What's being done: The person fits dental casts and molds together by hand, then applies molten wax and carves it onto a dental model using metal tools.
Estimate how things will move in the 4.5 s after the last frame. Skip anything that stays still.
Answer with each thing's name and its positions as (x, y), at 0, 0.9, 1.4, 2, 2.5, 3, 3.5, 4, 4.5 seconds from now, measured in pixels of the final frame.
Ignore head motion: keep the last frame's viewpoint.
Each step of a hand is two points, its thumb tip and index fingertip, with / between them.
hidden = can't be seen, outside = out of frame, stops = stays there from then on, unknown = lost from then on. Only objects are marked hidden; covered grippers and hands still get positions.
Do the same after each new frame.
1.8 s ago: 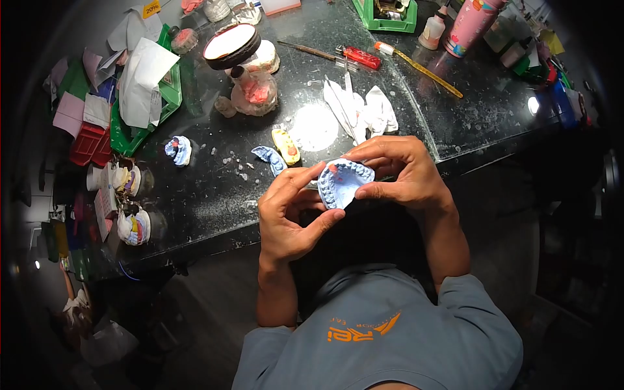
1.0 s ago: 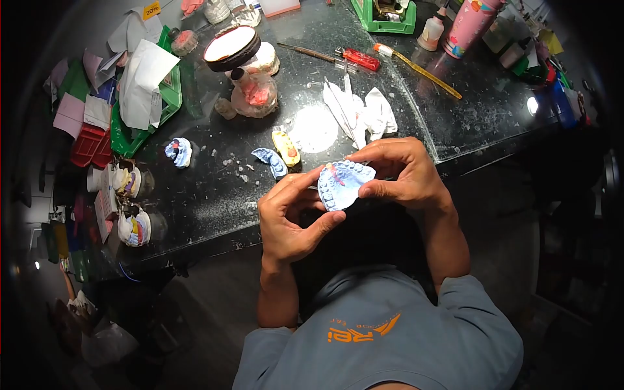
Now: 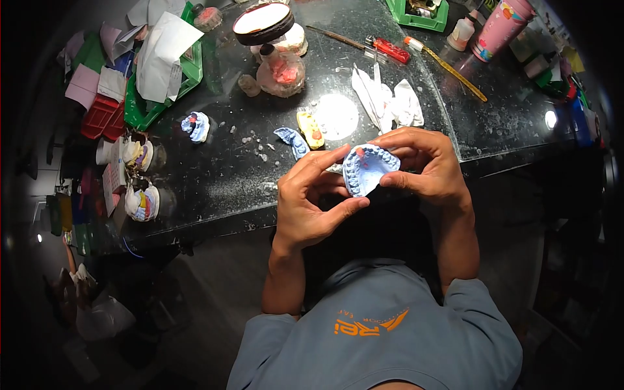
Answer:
light blue full-arch dental cast: (369, 169) (368, 169) (370, 168) (369, 169) (369, 169) (370, 169) (369, 168) (370, 166) (542, 111)
right hand: (383, 181)/(377, 145) (384, 182)/(378, 145) (383, 182)/(377, 145) (384, 183)/(378, 146) (385, 183)/(378, 146) (385, 181)/(378, 145) (385, 183)/(378, 146) (388, 177)/(385, 143) (544, 124)/(546, 121)

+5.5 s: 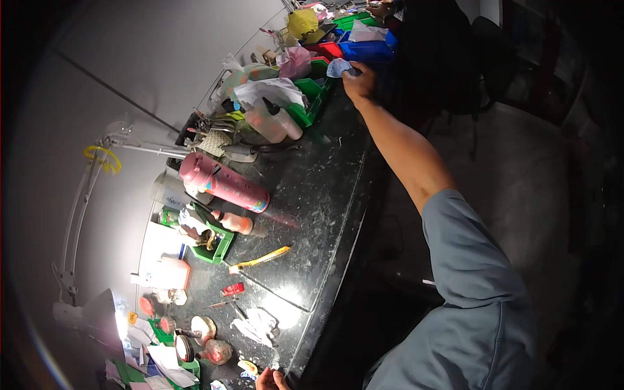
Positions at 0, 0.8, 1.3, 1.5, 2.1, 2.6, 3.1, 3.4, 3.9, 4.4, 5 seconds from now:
light blue full-arch dental cast: (340, 68) (321, 77) (321, 78) (321, 78) hidden hidden hidden hidden hidden hidden hidden
left hand: (274, 374)/(267, 369) (279, 366)/(275, 364) (281, 367)/(274, 365) (282, 367)/(276, 367) (282, 388)/outside (242, 386)/(230, 380) (249, 379)/(234, 378) (252, 378)/(237, 376) (249, 377)/(239, 373) (242, 374)/(235, 367) (250, 374)/(239, 366)
right hand: (342, 71)/(347, 64) (317, 78)/(323, 69) (333, 71)/(334, 68) (336, 77)/(336, 76) (301, 147)/(297, 147) (207, 324)/(202, 325) (238, 340)/(232, 342) (245, 345)/(238, 349) (240, 337)/(231, 339) (239, 321)/(234, 325) (239, 320)/(236, 324)

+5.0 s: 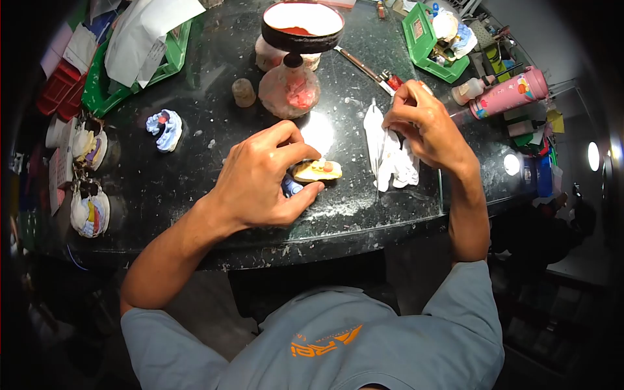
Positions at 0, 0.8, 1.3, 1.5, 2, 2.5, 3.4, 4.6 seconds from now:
yellow partial dental model: (317, 171) (317, 168) (316, 160) (315, 158) (317, 158) (325, 157) (323, 161) (328, 164)
flat steel wax carving knife: (387, 127) (427, 93) (409, 132) (400, 146) (373, 184) (385, 176) (380, 168) (386, 181)
left hand: (312, 186)/(314, 157) (317, 176)/(309, 166) (318, 171)/(308, 157) (318, 169)/(303, 152) (320, 170)/(318, 142) (319, 169)/(320, 146) (315, 161)/(323, 140) (322, 176)/(325, 143)
right hand: (396, 125)/(394, 123) (425, 94)/(408, 78) (444, 128)/(394, 94) (403, 137)/(389, 120) (346, 175)/(353, 160) (354, 171)/(363, 150) (350, 168)/(361, 149) (359, 175)/(380, 167)

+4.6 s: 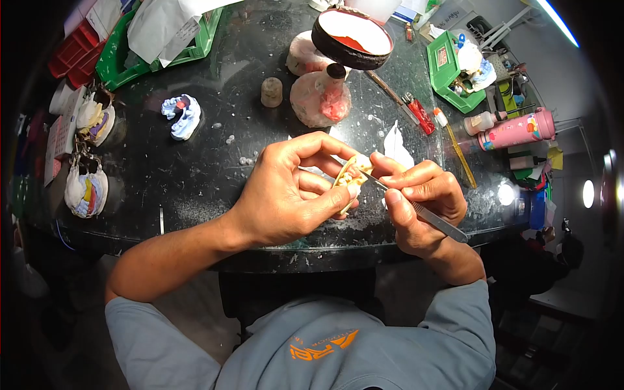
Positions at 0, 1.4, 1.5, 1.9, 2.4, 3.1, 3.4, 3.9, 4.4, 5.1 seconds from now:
right hand: (384, 195)/(406, 190) (380, 195)/(399, 195) (380, 194)/(400, 194) (379, 195)/(398, 194) (377, 196)/(397, 196) (378, 195)/(395, 198) (390, 189)/(406, 185) (387, 187)/(403, 184) (380, 186)/(401, 189) (378, 186)/(399, 192)

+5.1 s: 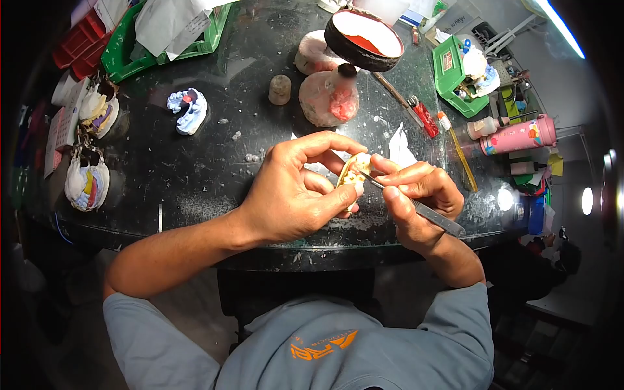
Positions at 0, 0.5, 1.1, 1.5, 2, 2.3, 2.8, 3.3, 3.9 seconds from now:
yellow partial dental model: (352, 176) (353, 177) (353, 177) (354, 177) (349, 163) (353, 168) (356, 171) (355, 174) (354, 176)
flat steel wax carving knife: (410, 202) (410, 201) (410, 203) (413, 200) (427, 182) (420, 191) (414, 196) stops
left hand: (356, 191)/(363, 152) (358, 192)/(363, 153) (358, 192)/(363, 154) (357, 192)/(364, 152) (352, 166)/(360, 138) (353, 176)/(364, 142) (358, 181)/(366, 145) (357, 183)/(366, 147) (357, 188)/(365, 150)
right hand: (385, 187)/(405, 193) (386, 189)/(403, 193) (383, 189)/(402, 196) (391, 187)/(409, 190) (413, 165)/(426, 165) (399, 179)/(414, 175) (390, 187)/(409, 182) (387, 187)/(406, 188) (387, 187)/(405, 190)

